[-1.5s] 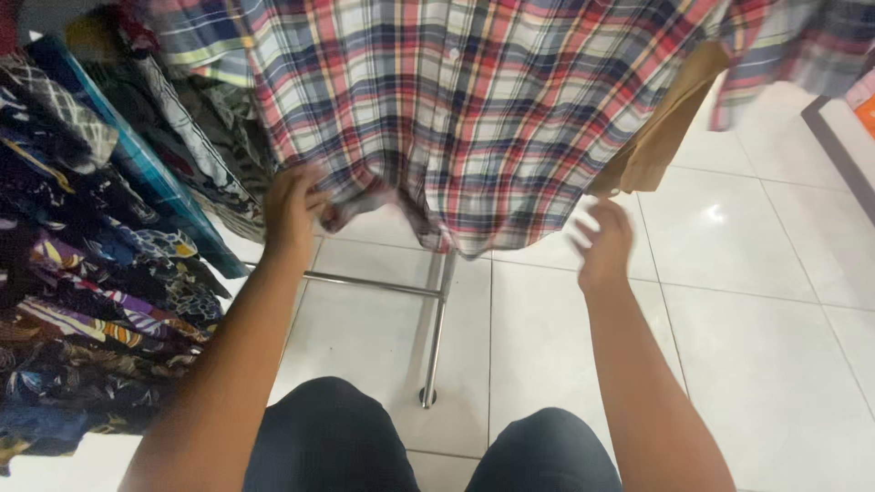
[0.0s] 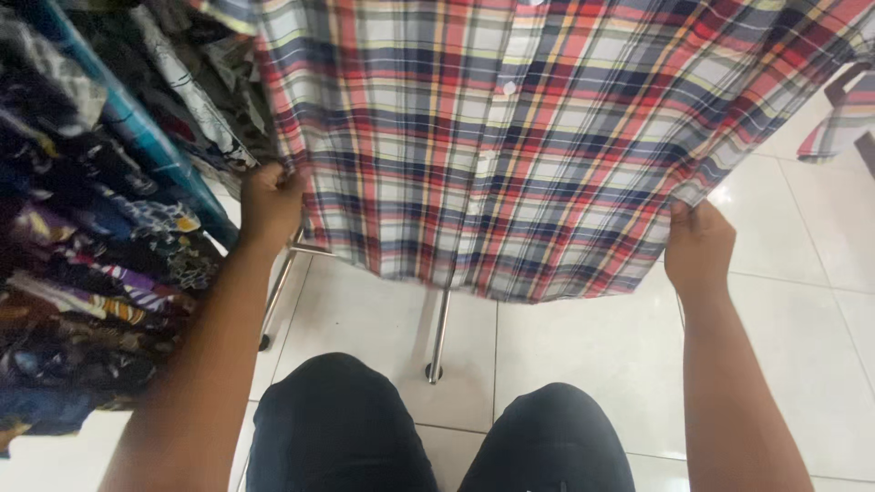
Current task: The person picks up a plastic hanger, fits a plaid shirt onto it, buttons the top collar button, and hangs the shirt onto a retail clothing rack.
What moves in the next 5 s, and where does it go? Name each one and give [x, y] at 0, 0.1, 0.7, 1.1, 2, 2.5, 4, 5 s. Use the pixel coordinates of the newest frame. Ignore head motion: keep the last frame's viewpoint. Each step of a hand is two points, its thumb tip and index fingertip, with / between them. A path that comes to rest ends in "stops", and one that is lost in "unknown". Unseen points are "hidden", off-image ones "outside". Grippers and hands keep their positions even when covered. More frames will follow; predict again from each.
red, white and navy plaid shirt: [499, 123] [511, 105] [528, 52] stops
left hand: [310, 169]/[295, 191] [314, 187]/[316, 206] [394, 358]/[400, 356] [368, 393]/[373, 388] unknown
right hand: [677, 204]/[676, 215] [678, 229]/[672, 228] [519, 342]/[508, 332] [505, 359]/[494, 345] unknown

